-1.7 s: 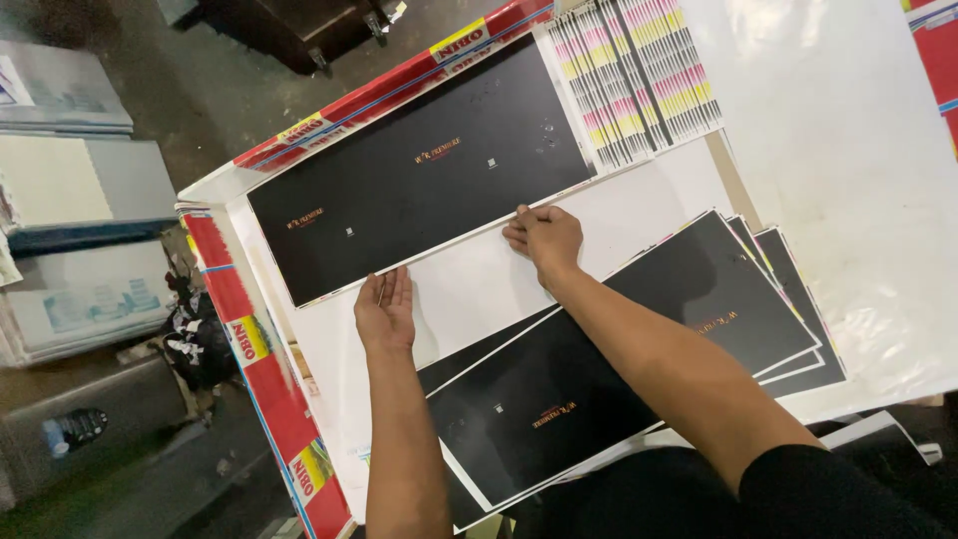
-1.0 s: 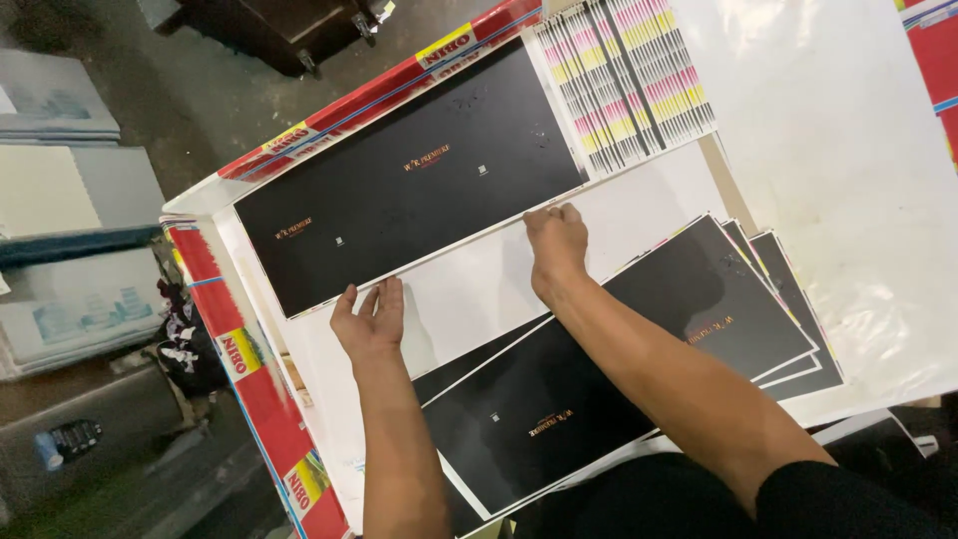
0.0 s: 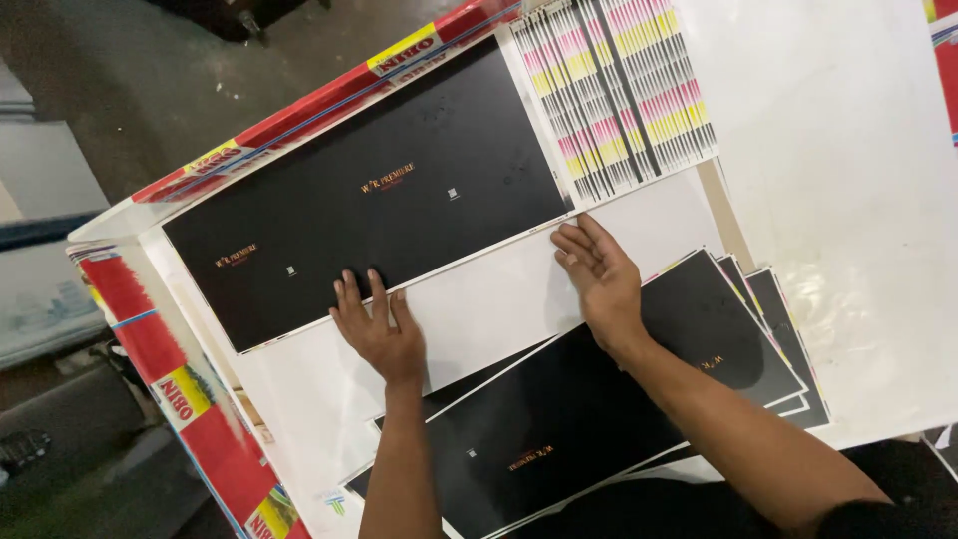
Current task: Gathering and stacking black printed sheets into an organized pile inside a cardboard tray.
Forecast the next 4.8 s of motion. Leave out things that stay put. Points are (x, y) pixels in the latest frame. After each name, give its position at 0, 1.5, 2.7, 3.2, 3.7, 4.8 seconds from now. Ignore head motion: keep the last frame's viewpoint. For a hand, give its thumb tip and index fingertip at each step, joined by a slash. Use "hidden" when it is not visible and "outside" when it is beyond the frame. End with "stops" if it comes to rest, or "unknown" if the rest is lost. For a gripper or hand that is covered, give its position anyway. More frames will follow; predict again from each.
black printed sheet with gold logos: (370, 195) (363, 200) (586, 223) (644, 260) (701, 297) (737, 297)
left hand: (399, 290)/(375, 272) (384, 298)/(362, 278) (331, 338)/(313, 324) (358, 305)/(325, 309) (367, 304)/(330, 300) (541, 228)/(531, 202)
right hand: (567, 263)/(581, 216) (546, 282)/(568, 222) (768, 273)/(770, 266) unknown

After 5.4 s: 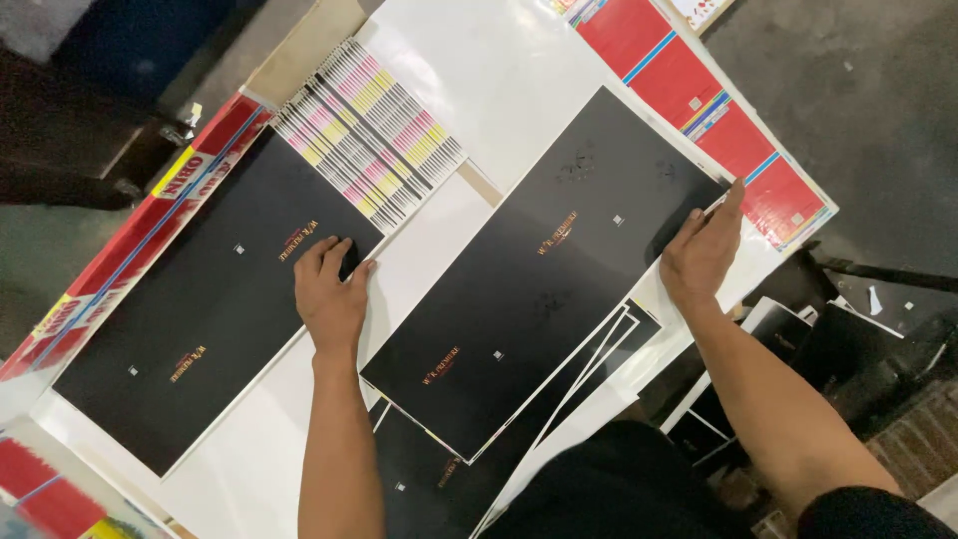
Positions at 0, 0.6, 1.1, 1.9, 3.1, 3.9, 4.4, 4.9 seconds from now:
black printed sheet with gold logos: (542, 273) (564, 243) (590, 229) (556, 237) stops
fanned stack of black sheets with color bars: (262, 252) (262, 252) (262, 252) (262, 252) (290, 226) (289, 228) (294, 225) (283, 222)
left hand: (377, 261)/(350, 241) (268, 406)/(243, 406) (176, 492)/(182, 483) (186, 444)/(200, 441) (166, 450)/(176, 443) (167, 449)/(179, 446) (173, 444)/(187, 447) (165, 442)/(176, 449)
right hand: (699, 213)/(741, 185) (719, 200)/(734, 190) (746, 200)/(746, 195) (424, 206)/(435, 179) (452, 189)/(452, 180) (436, 179)/(436, 182) (441, 173)/(441, 177) (446, 182)/(452, 163)

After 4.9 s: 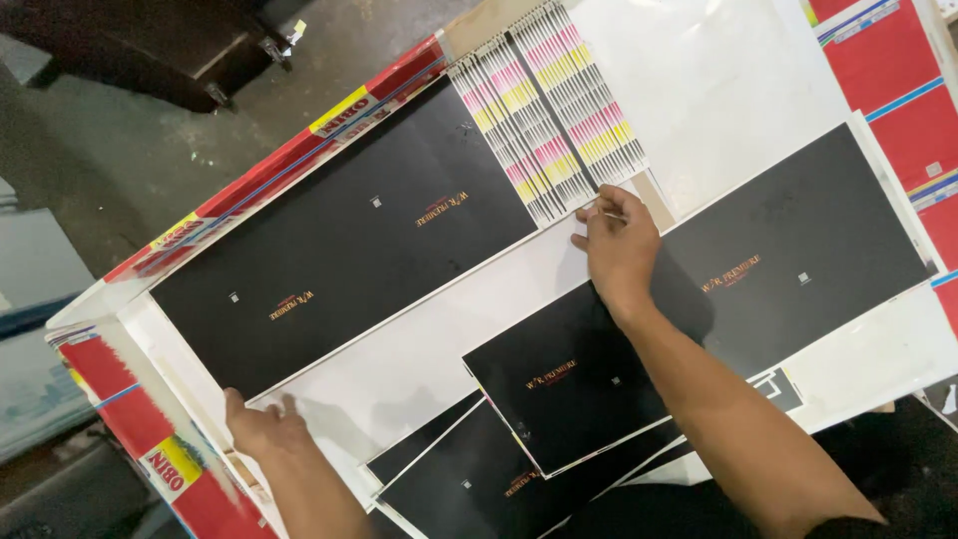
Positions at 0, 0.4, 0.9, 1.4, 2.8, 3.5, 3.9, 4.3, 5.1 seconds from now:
left hand: (230, 399)/(235, 405) (319, 359)/(318, 367) (327, 358)/(323, 366) (326, 359)/(322, 365) (274, 364)/(304, 378) (426, 303)/(372, 290) (437, 309)/(378, 292) (432, 308)/(372, 296) (431, 306)/(384, 289)
right hand: (591, 212)/(599, 192) (590, 222)/(593, 199) (583, 196)/(588, 191) (584, 193)/(586, 187) (589, 214)/(607, 191) (622, 207)/(647, 99) (619, 195)/(640, 94) stops

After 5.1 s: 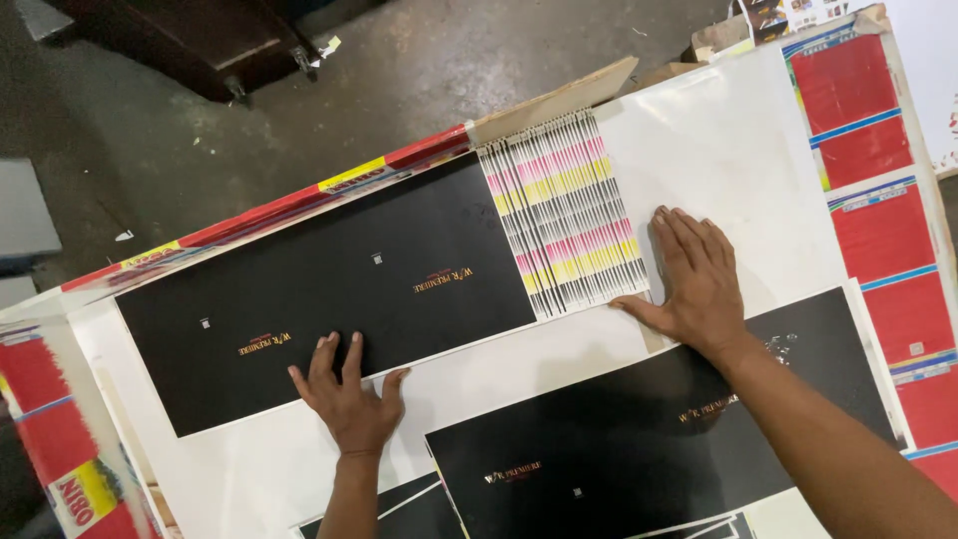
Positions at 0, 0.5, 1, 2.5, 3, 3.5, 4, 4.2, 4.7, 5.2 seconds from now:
right hand: (613, 301)/(655, 217) (619, 299)/(634, 230) (624, 246)/(625, 212) (593, 165)/(609, 137) (589, 150)/(599, 127) (580, 152)/(571, 127) (582, 148)/(575, 124) (582, 149)/(575, 123) (586, 151)/(595, 112) (545, 320)/(531, 310)

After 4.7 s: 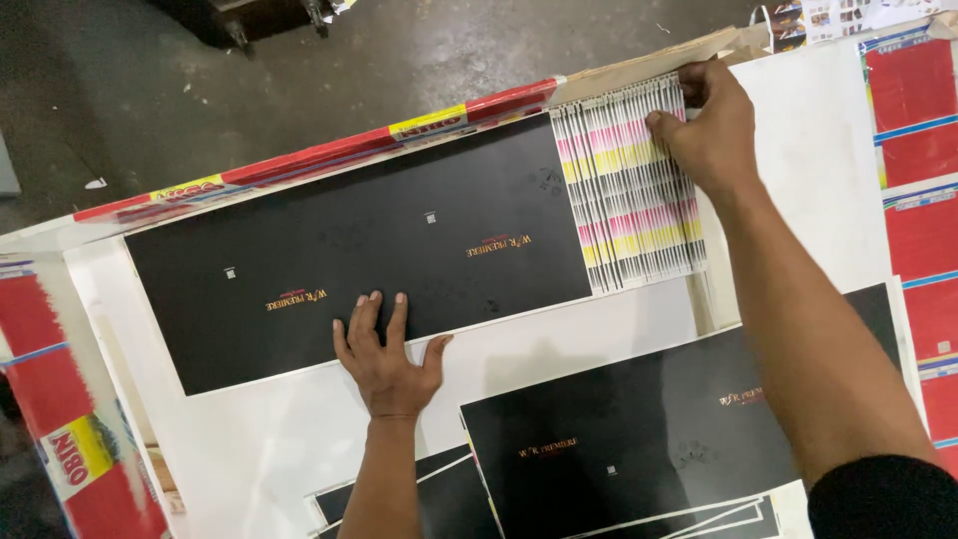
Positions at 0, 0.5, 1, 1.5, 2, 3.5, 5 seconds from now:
black printed sheet with gold logos: (692, 413) (692, 413) (692, 413) (692, 413) (692, 413) (692, 413) (633, 388)
left hand: (445, 328)/(400, 297) (452, 332)/(403, 296) (452, 333)/(396, 294) (456, 335)/(391, 295) (455, 332)/(391, 292) (460, 330)/(398, 289) (506, 410)/(461, 344)
right hand: (658, 123)/(675, 82) (601, 295)/(589, 283) (597, 289)/(600, 269) (616, 292)/(612, 273) (654, 280)/(701, 226) (661, 278)/(699, 241) outside

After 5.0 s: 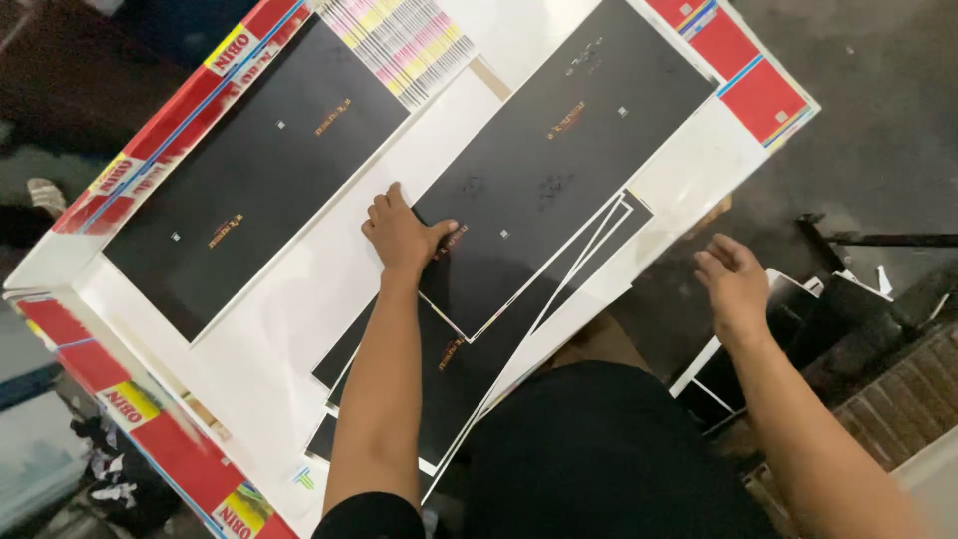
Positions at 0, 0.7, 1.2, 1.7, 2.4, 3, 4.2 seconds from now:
black printed sheet with gold logos: (549, 165) (585, 174) (637, 188) (680, 199) (730, 162) (586, 229) (508, 248)
loose pile of black printed sheets: (472, 352) (472, 352) (472, 352) (486, 289) (509, 266) (459, 247) (538, 263)
left hand: (457, 225)/(400, 190) (475, 226)/(472, 214) (481, 387)/(468, 372) (411, 414)/(366, 457) (426, 399)/(368, 420) (431, 393)/(373, 411) (411, 373)/(403, 375)
right hand: (702, 254)/(721, 239) (668, 269)/(666, 259) unknown

